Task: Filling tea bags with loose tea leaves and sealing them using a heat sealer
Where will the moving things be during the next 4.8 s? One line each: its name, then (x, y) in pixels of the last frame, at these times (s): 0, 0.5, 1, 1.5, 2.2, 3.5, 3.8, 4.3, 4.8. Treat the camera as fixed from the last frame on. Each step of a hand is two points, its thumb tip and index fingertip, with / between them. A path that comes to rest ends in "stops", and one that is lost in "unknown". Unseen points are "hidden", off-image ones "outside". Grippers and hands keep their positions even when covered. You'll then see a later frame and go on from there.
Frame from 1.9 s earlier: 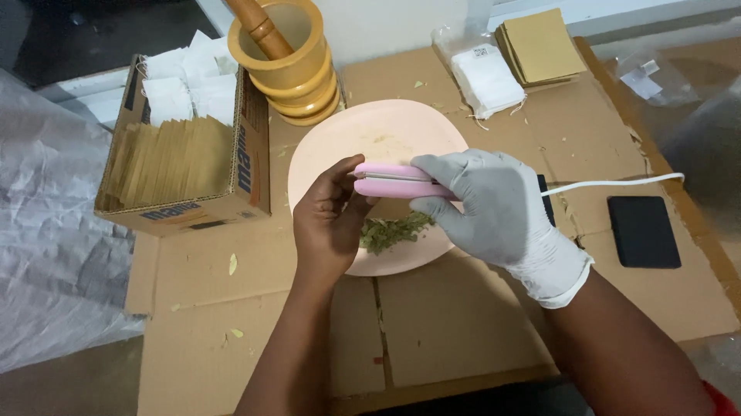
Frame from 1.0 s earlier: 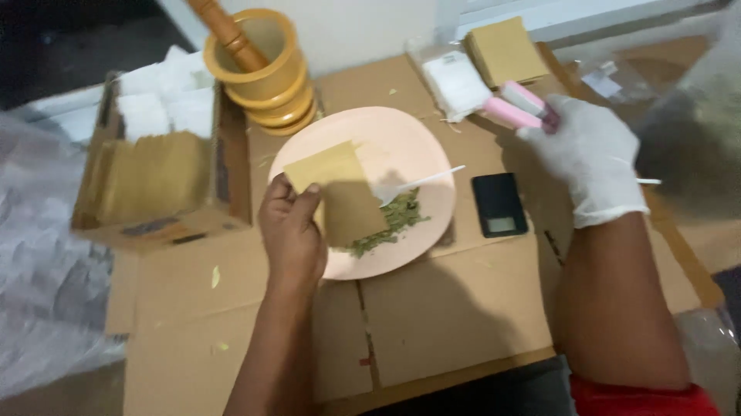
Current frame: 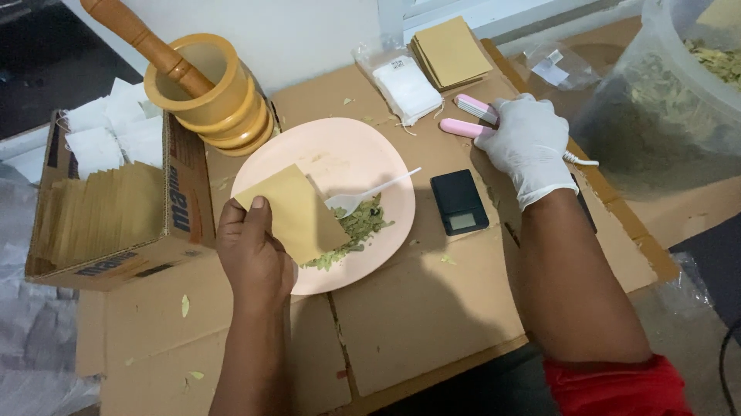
pink heat sealer iron: (493, 127) (517, 120) stops
brown paper sachet: (294, 214) (295, 214) (296, 207) (301, 219) (269, 194) hidden hidden hidden hidden
left hand: (260, 200)/(260, 197) (262, 201)/(261, 198) (260, 198)/(261, 193) (273, 210)/(259, 189) (224, 194)/(218, 172) (110, 239)/(123, 236) (114, 238)/(123, 233) (124, 229)/(127, 231) (51, 205)/(63, 196)
right hand: (485, 135)/(494, 114) (413, 127)/(412, 103) (318, 217)/(317, 204) (321, 219)/(317, 198) (337, 194)/(332, 145) (328, 217)/(312, 163) (326, 215)/(311, 163) (328, 214)/(316, 161) (326, 225)/(315, 178)

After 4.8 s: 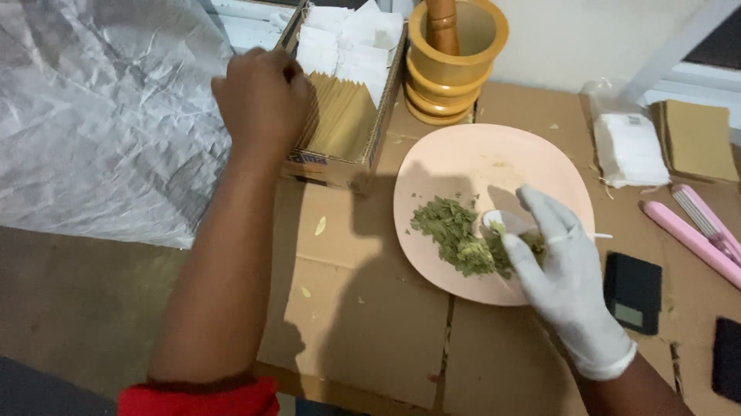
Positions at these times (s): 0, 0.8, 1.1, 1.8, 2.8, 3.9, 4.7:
white tea bag: hidden hidden hidden hidden (391, 56) (518, 207) (525, 215)
left hand: (287, 81)/(296, 77) (306, 43)/(312, 41) (295, 61)/(317, 60) (296, 56)/(320, 65) (388, 70)/outside (508, 216)/(496, 171) (504, 212)/(504, 180)
right hand: (509, 240)/(525, 190) (496, 246)/(508, 198) (498, 241)/(510, 197) (503, 238)/(516, 194) (529, 229)/(547, 186) (527, 221)/(556, 182) (541, 218)/(566, 183)

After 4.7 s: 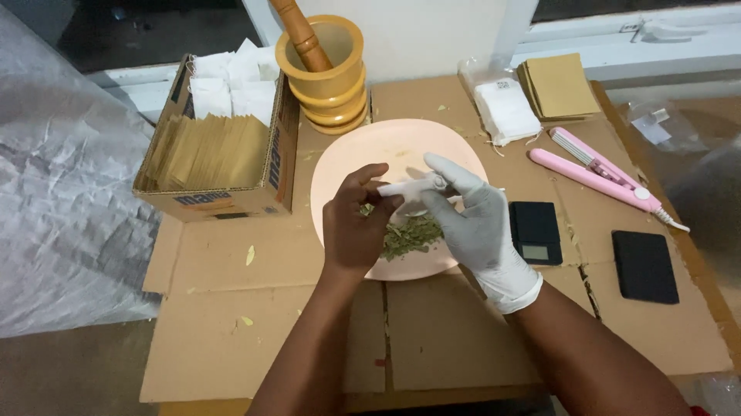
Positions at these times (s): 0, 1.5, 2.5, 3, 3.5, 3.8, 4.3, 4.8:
white tea bag: (410, 193) (416, 187) (555, 184) (448, 212) (432, 204) stops
left hand: (395, 195)/(381, 168) (378, 183)/(369, 161) (391, 188)/(385, 170) (442, 228)/(434, 195) (420, 211)/(413, 189) stops
right hand: (425, 191)/(431, 156) (436, 190)/(443, 154) (562, 186)/(586, 146) (473, 226)/(483, 183) (550, 263)/(559, 235) (546, 267)/(554, 246) (546, 265)/(552, 246) (560, 259)/(563, 239)

